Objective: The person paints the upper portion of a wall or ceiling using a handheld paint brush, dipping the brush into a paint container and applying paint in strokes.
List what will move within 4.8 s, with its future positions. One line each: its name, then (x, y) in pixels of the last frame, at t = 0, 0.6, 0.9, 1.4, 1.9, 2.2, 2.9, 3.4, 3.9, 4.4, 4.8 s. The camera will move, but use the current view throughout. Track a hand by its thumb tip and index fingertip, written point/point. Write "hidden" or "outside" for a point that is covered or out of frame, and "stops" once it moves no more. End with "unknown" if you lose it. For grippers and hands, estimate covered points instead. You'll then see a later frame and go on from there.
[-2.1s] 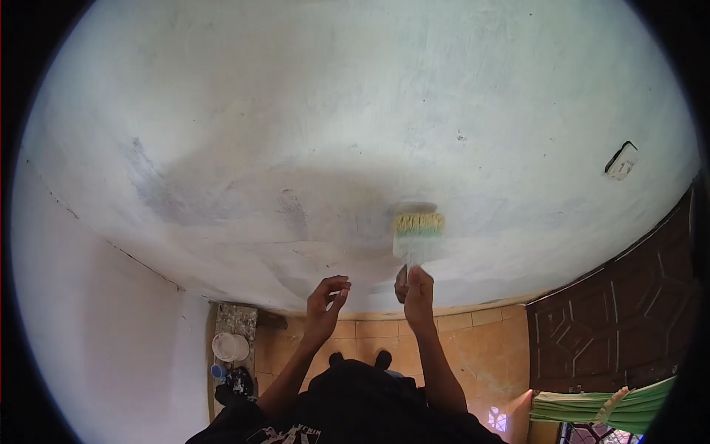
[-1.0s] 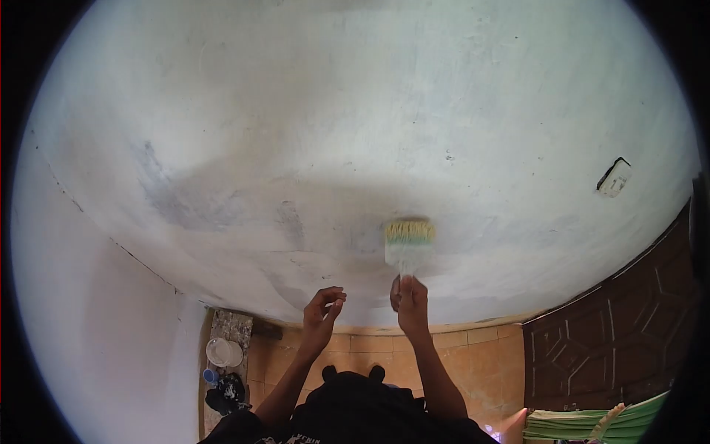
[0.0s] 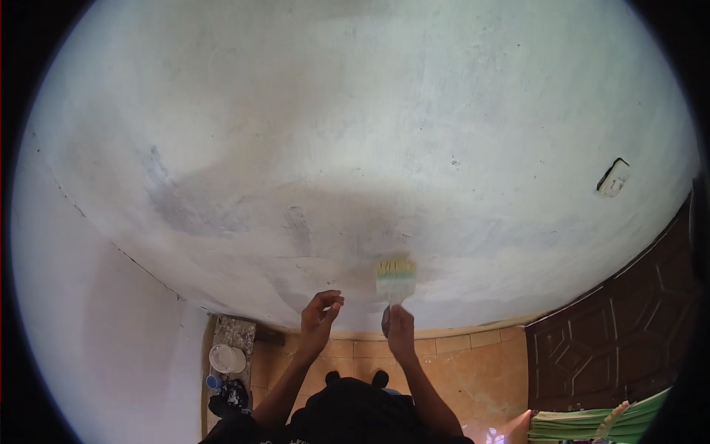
wide paint brush with yellow-green bristles: (396, 285) (395, 272) (395, 275) (401, 264) (395, 250) (380, 287) (402, 254) (403, 265) (408, 280) (401, 286) (402, 271)
left hand: (338, 305)/(339, 296) (336, 299)/(336, 289) (341, 300)/(341, 290) (348, 298)/(349, 288) (337, 291)/(337, 282) (327, 296)/(328, 287) (332, 301)/(333, 293) (339, 298)/(340, 289) (349, 293)/(350, 284) stops
right hand: (394, 305)/(387, 323) (392, 292)/(386, 313) (391, 293)/(386, 311) (398, 282)/(393, 299) (393, 267)/(387, 287) (379, 305)/(374, 324) (399, 277)/(389, 299) (400, 283)/(393, 304) (405, 298)/(398, 317) (399, 305)/(394, 320) (399, 288)/(392, 303)

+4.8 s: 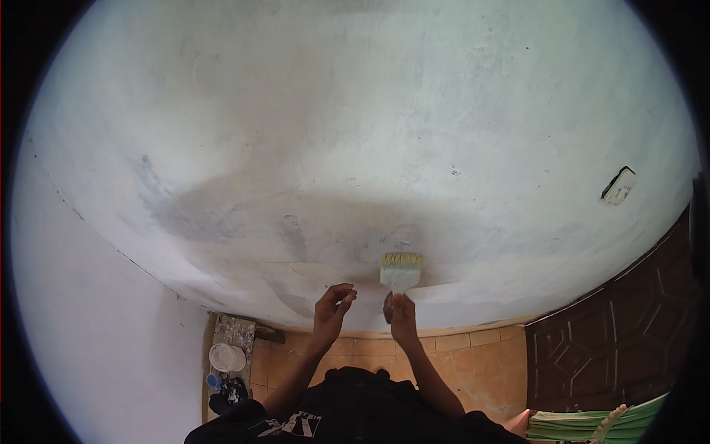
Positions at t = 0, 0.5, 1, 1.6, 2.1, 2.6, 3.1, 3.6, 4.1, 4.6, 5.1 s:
wide paint brush with yellow-green bristles: (401, 276) (414, 265) (419, 256) (415, 264) (418, 259) (414, 256) (415, 256) (413, 257) (414, 275) (401, 287) (406, 293)
left hand: (351, 298)/(352, 288) (356, 303)/(357, 294) (357, 310)/(357, 301) (355, 310)/(356, 300) (350, 312)/(351, 302) (341, 305)/(342, 295) (346, 306)/(346, 296) (349, 307)/(350, 296) (344, 313)/(344, 302) stops
right hand: (397, 294)/(390, 308) (411, 285)/(401, 301) (417, 281)/(406, 299) (412, 284)/(406, 303) (416, 279)/(406, 300) (411, 277)/(400, 298) (414, 277)/(401, 298) (413, 282)/(403, 302) (411, 297)/(401, 316) (400, 308)/(394, 325) (404, 308)/(400, 326)

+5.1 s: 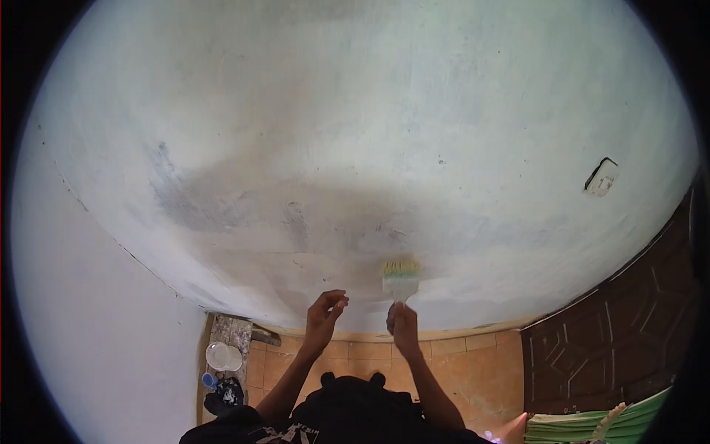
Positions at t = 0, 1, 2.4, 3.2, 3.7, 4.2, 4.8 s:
wide paint brush with yellow-green bristles: (401, 284) (411, 287) (463, 252) (444, 258) (452, 252) (458, 245) (455, 250)
left hand: (343, 302)/(343, 293) (369, 298)/(367, 285) (382, 299)/(382, 290) (379, 296)/(380, 287) (382, 300)/(383, 292) (383, 296)/(383, 287) (384, 293)/(384, 284)
right hand: (399, 299)/(395, 317) (412, 302)/(409, 319) (462, 271)/(451, 292) (439, 274)/(431, 290) (452, 268)/(442, 288) stops

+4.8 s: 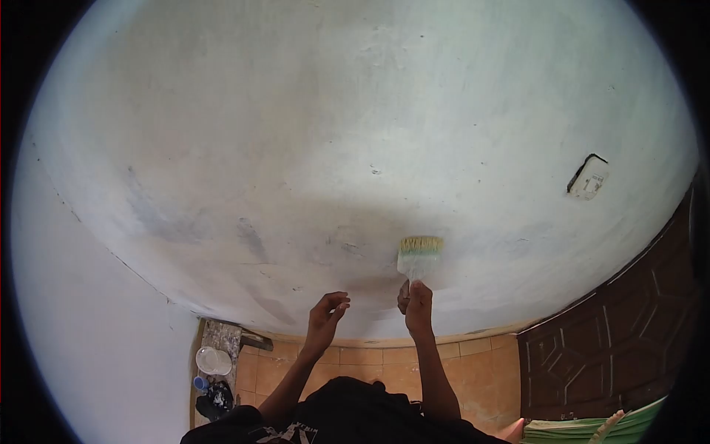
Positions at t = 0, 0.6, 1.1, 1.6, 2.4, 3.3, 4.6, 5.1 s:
wide paint brush with yellow-green bristles: (418, 262) (404, 273) (417, 260) (416, 262) (395, 292) (408, 264) (403, 295) (408, 292)
left hand: (345, 305)/(346, 296) (344, 305)/(345, 298) (346, 305)/(347, 295) (345, 310)/(346, 301) (348, 304)/(349, 295) (342, 305)/(342, 295) (348, 311)/(348, 301) (354, 321)/(352, 313)
right hand: (418, 278)/(409, 300) (397, 288)/(395, 306) (414, 275)/(406, 297) (417, 280)/(409, 302) (395, 309)/(392, 326) (406, 275)/(398, 294) (403, 311)/(400, 329) (407, 307)/(405, 322)

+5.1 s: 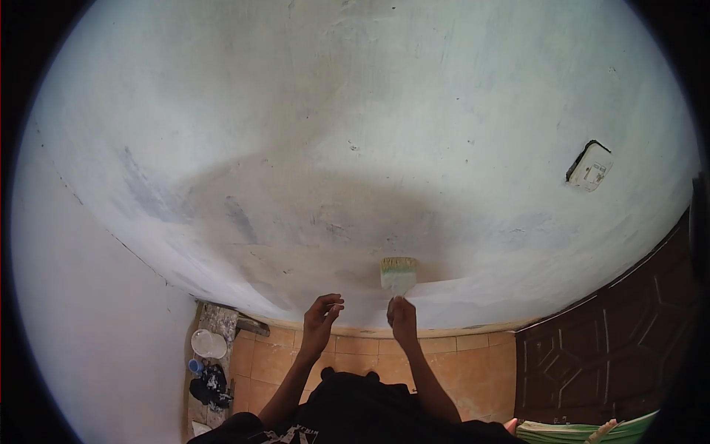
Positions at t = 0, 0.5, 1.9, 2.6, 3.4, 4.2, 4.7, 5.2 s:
wide paint brush with yellow-green bristles: (398, 280) (403, 275) (421, 259) (447, 247) (415, 292) (446, 255) (456, 264) (474, 272)
left hand: (339, 306)/(339, 297) (357, 311)/(357, 301) (355, 314)/(352, 300) (363, 316)/(361, 304) (353, 316)/(354, 306) (351, 329)/(354, 322) (376, 320)/(379, 313) (409, 319)/(410, 310)
right hand: (397, 295)/(394, 311) (405, 293)/(401, 311) (425, 281)/(418, 301) (446, 264)/(436, 283) (414, 308)/(407, 327) (444, 276)/(431, 300) (452, 285)/(437, 303) (473, 294)/(460, 310)

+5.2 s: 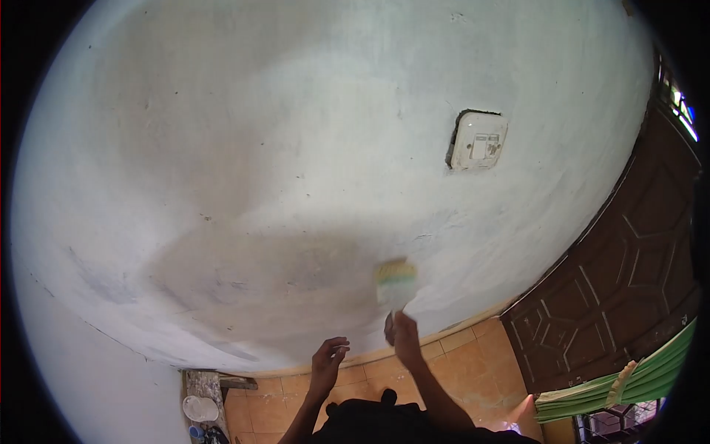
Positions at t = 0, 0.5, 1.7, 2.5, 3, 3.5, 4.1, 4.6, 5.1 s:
wide paint brush with yellow-green bristles: (395, 289) (400, 296) (429, 258) (406, 299) (417, 296) (416, 288) (401, 299) (400, 287) (428, 258)
left hand: (344, 349)/(344, 341) (362, 329)/(354, 312) (373, 329)/(356, 310) (377, 330)/(366, 314) (385, 330)/(376, 316) (390, 330)/(382, 317) (364, 348)/(360, 337) (358, 350)/(359, 341) (354, 352)/(355, 340)
right hand: (399, 311)/(392, 330) (407, 314)/(407, 334) (430, 277)/(426, 299) (415, 315)/(416, 332) (424, 312)/(422, 328) (422, 306)/(420, 323) (408, 317)/(408, 334) (399, 308)/(397, 323) (432, 278)/(423, 300)

